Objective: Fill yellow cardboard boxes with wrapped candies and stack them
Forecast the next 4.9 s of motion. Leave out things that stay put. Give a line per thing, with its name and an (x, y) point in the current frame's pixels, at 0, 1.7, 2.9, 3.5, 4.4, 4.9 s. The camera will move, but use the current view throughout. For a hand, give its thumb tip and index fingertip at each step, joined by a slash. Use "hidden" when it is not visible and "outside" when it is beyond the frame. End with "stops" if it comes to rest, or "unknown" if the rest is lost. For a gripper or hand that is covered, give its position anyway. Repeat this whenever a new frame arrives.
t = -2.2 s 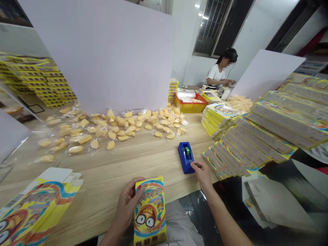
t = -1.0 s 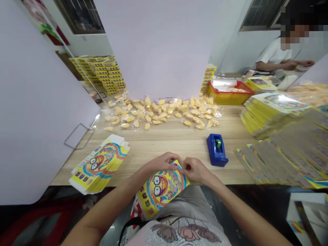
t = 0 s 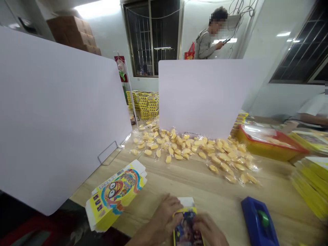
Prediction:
yellow printed cardboard box: (187, 224) (189, 223) (189, 223) (189, 223) (189, 223) outside
wrapped yellow candy: hidden hidden (179, 159) (180, 157) (181, 186) hidden
wrapped yellow candy: hidden hidden (188, 161) (189, 156) (195, 188) hidden
left hand: (182, 217)/(186, 211) (183, 174)/(182, 176) (181, 164)/(180, 162) (180, 155)/(180, 154) (182, 182)/(180, 183) (190, 215)/(185, 220)

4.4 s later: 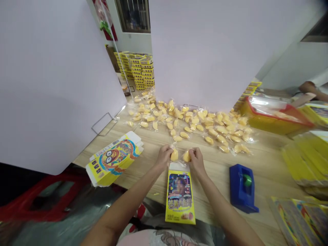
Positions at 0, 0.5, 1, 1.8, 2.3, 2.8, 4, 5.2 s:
yellow printed cardboard box: (180, 195) (179, 203) (180, 208) (183, 222) (182, 227) (182, 224) (184, 225) (180, 199)
left hand: (175, 152)/(173, 152) (180, 177)/(175, 180) (177, 191)/(175, 172) (178, 194)/(179, 197) (179, 199)/(180, 200) (180, 193)/(182, 194) (182, 206)/(182, 195) (187, 180)/(185, 173)
right hand: (191, 150)/(191, 153) (183, 176)/(185, 181) (189, 186)/(189, 175) (195, 201)/(195, 198) (197, 202)/(195, 204) (194, 194)/(196, 199) (197, 206)/(195, 207) (254, 208)/(248, 208)

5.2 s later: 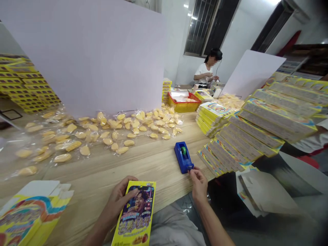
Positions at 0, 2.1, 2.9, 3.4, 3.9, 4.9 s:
yellow printed cardboard box: (136, 214) (164, 161) (319, 72) (296, 83) hidden hidden
yellow printed cardboard box: (28, 217) hidden hidden hidden (107, 188) (136, 197)
right hand: (191, 169)/(190, 172) (183, 163)/(175, 164) (311, 82)/(315, 78) (289, 91)/(297, 90) (218, 143)/(217, 130) (144, 194)/(142, 190)

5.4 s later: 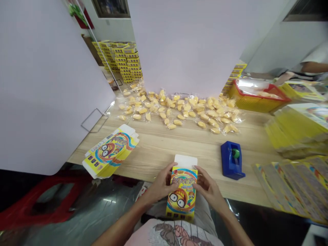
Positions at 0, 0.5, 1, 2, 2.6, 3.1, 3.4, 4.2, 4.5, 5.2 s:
yellow printed cardboard box: (182, 189) (185, 193) (187, 195) (196, 190) (184, 176) (176, 191) (172, 193) (168, 177) (166, 162) (166, 162)
left hand: (180, 184)/(178, 165) (182, 169)/(183, 160) (183, 173)/(184, 170) (185, 171)/(184, 167) (182, 153)/(181, 150) (190, 173)/(190, 171) (187, 176)/(189, 173) (172, 189)/(179, 169) (164, 134)/(163, 137) (168, 124)/(166, 132)
right hand: (196, 183)/(195, 166) (198, 176)/(195, 169) (196, 176)/(197, 173) (245, 169)/(244, 167) (241, 174)/(237, 176) (198, 178)/(200, 183) (188, 176)/(193, 178) (176, 199)/(169, 194) (177, 128)/(175, 128) (171, 129)/(174, 131)

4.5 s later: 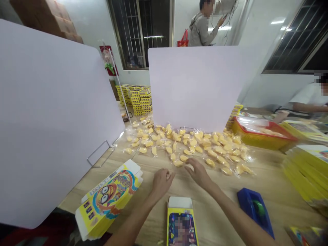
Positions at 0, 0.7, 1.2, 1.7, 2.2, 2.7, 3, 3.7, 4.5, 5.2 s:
yellow printed cardboard box: (181, 224) (181, 224) (181, 224) (181, 224) (181, 224) (181, 224) (181, 224) outside outside outside
wrapped yellow candy: hidden (178, 176) (176, 190) hidden hidden hidden hidden hidden hidden hidden
wrapped yellow candy: hidden (183, 181) (186, 190) hidden hidden hidden hidden hidden hidden hidden
wrapped yellow candy: hidden (169, 151) (169, 151) (169, 151) (167, 148) (173, 165) (179, 179) hidden hidden hidden
wrapped yellow candy: hidden (179, 160) (179, 160) (179, 160) (180, 158) (183, 169) (186, 179) hidden hidden hidden
left hand: (174, 174)/(172, 177) (178, 163)/(176, 172) (175, 183)/(176, 182) (179, 191)/(177, 192) (171, 152)/(168, 147) (179, 164)/(182, 168) (178, 172)/(180, 175) (181, 211)/(176, 217) outside/(184, 219) (189, 237)/(187, 242)
right hand: (187, 168)/(186, 167) (181, 169)/(184, 171) (191, 181)/(193, 182) (184, 185)/(185, 189) (177, 157)/(181, 158) (181, 163)/(182, 169) (188, 170)/(189, 176) (185, 210)/(186, 212) outside/(182, 228) outside/(208, 241)

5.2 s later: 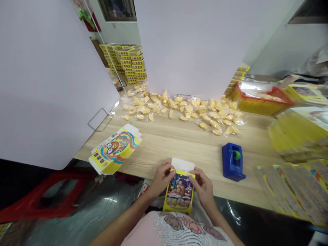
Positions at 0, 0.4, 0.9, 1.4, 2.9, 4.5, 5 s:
yellow printed cardboard box: (179, 190) (176, 190) (176, 188) (184, 186) (176, 183) hidden hidden
left hand: (176, 172)/(175, 174) (174, 173)/(175, 174) (176, 169)/(175, 172) (178, 172)/(177, 168) (186, 176)/(188, 171) unknown
right hand: (190, 176)/(190, 174) (190, 176)/(187, 176) (189, 172)/(188, 174) (216, 174)/(216, 167) (196, 174)/(197, 178) unknown

